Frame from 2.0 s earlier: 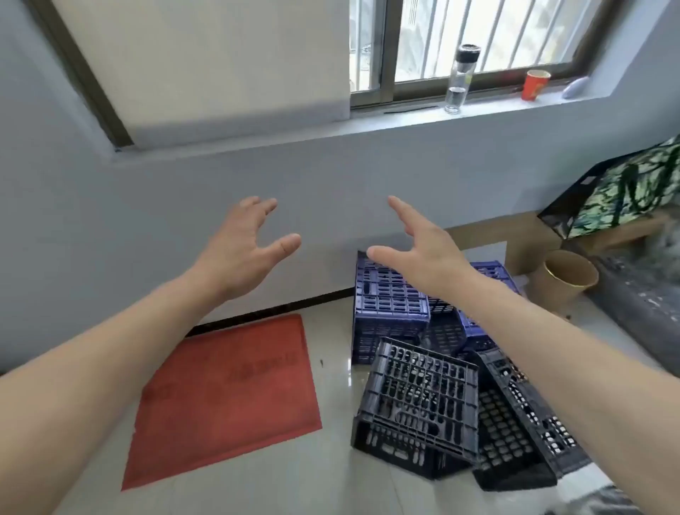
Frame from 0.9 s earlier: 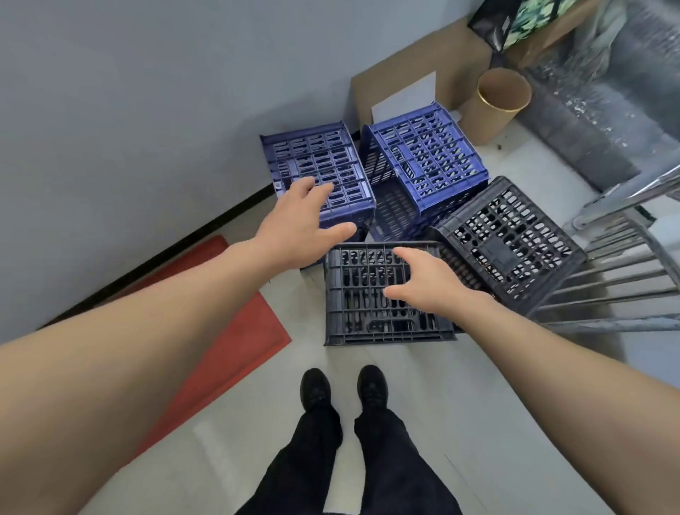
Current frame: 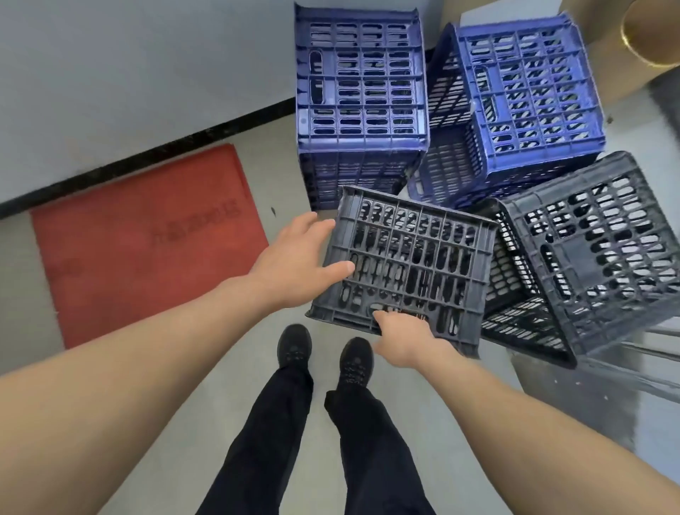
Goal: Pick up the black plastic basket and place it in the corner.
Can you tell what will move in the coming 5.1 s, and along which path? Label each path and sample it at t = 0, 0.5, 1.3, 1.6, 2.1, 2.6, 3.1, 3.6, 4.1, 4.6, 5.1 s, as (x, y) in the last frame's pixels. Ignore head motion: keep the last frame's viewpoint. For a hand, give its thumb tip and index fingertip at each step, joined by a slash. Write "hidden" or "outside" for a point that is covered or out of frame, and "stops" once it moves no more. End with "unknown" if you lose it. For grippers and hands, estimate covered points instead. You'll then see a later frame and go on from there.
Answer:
black plastic basket: (406, 271) (399, 255) (243, 248) (203, 229) (173, 227) (190, 220) (224, 212) (206, 215) (130, 244) outside outside
left hand: (353, 261)/(332, 214) (315, 248)/(291, 203) (97, 292)/(76, 261) (5, 285)/outside outside (73, 280)/(71, 281) (113, 279)/(123, 278) (119, 283)/(127, 281) (36, 321)/(45, 322) outside outside
right hand: (378, 339)/(377, 315) (367, 292)/(373, 284) (187, 214)/(183, 211) (128, 190)/(121, 187) (117, 182)/(117, 181) (152, 158)/(156, 157) (198, 160)/(198, 156) (152, 165)/(136, 160) (73, 182)/(69, 181) outside outside

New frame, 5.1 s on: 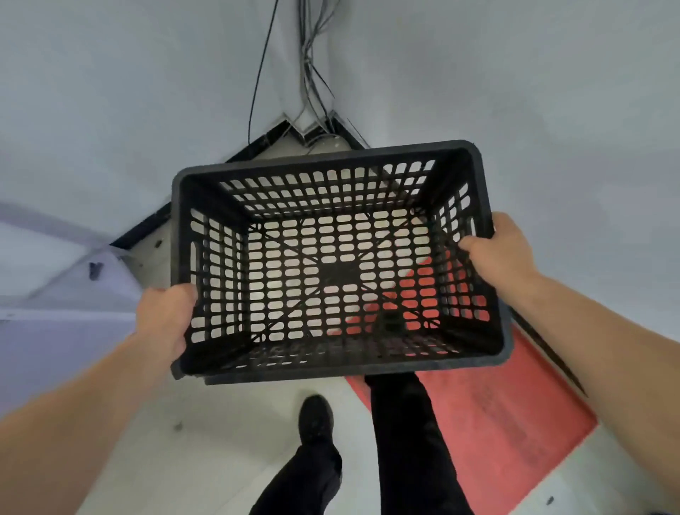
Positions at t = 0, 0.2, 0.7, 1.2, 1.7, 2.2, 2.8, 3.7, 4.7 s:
black plastic basket: (340, 268) (323, 258) (305, 252) (300, 247) (297, 251) (292, 259) (284, 261) (280, 241) (280, 241)
left hand: (198, 297)/(194, 293) (191, 283)/(186, 282) (196, 286)/(192, 288) (212, 274)/(212, 274) (215, 283)/(215, 281) (209, 287)/(209, 286) (210, 287)/(205, 293) (145, 235)/(116, 218) (268, 278)/(238, 197)
right hand: (463, 240)/(473, 221) (427, 194)/(438, 176) (354, 172)/(359, 159) (329, 178)/(330, 171) (319, 184)/(316, 178) (313, 193)/(313, 186) (290, 200)/(307, 183) (197, 178)/(218, 141) (355, 270)/(431, 179)

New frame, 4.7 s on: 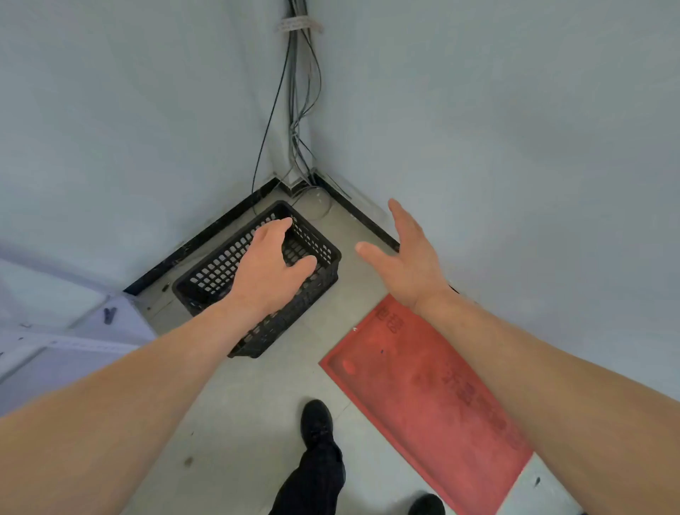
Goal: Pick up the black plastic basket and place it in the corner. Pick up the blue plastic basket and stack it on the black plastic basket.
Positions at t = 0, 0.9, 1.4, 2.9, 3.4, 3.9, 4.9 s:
blue plastic basket: hidden outside outside outside outside outside (542, 455)
left hand: (312, 255)/(289, 216) outside outside outside outside outside (506, 428)/(485, 402)
right hand: (358, 245)/(390, 199) outside outside outside outside outside (609, 507)/(613, 504)

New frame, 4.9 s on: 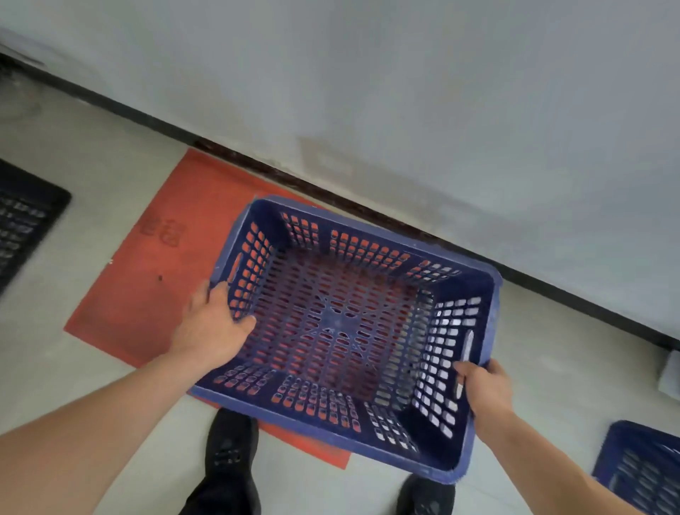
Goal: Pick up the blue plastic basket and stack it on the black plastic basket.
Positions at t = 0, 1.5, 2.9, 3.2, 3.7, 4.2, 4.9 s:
blue plastic basket: (345, 334) outside hidden outside outside outside outside
right hand: (453, 372)/(459, 366) (186, 218)/(270, 222) unknown

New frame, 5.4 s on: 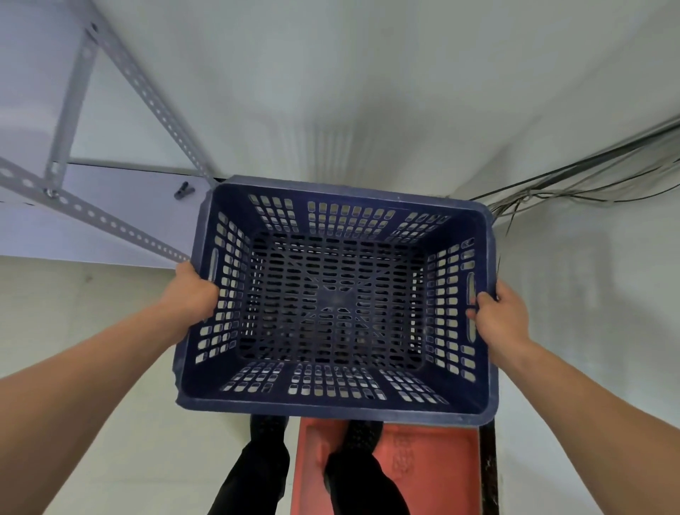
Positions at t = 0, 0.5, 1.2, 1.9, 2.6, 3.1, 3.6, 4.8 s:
blue plastic basket: (337, 303) (339, 306) (340, 308) (342, 310) (346, 314) (341, 326) (344, 317) (328, 331)
left hand: (208, 295)/(201, 279) (204, 307)/(192, 283) (204, 310)/(196, 287) (197, 344)/(188, 323) (204, 333)/(199, 313) (225, 319)/(222, 264) (236, 419)/(217, 357) (267, 433)/(249, 366)
right hand: (483, 296)/(475, 279) (486, 303)/(492, 283) (477, 315)/(498, 278) (473, 331)/(493, 291) (477, 340)/(486, 314) (454, 354)/(473, 307) (425, 435)/(459, 394) (414, 433)/(459, 375)

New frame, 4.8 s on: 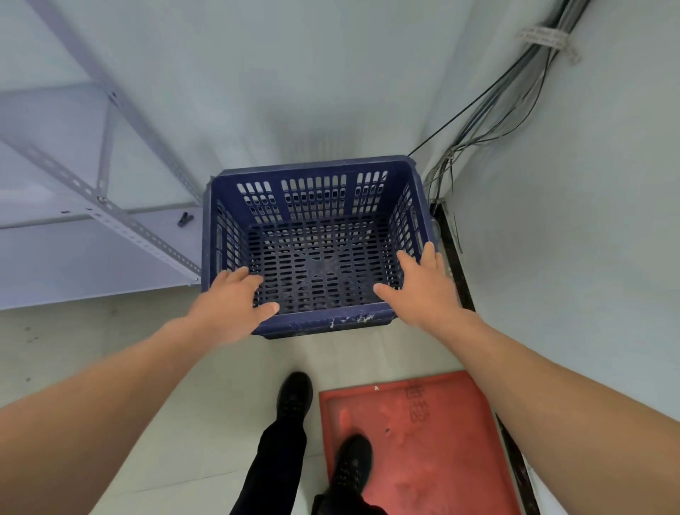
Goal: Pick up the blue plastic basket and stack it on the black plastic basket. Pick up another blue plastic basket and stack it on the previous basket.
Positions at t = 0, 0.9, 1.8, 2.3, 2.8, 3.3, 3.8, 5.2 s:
left hand: (276, 301)/(258, 273) (436, 504)/(431, 389) unknown
right hand: (375, 281)/(400, 246) outside unknown

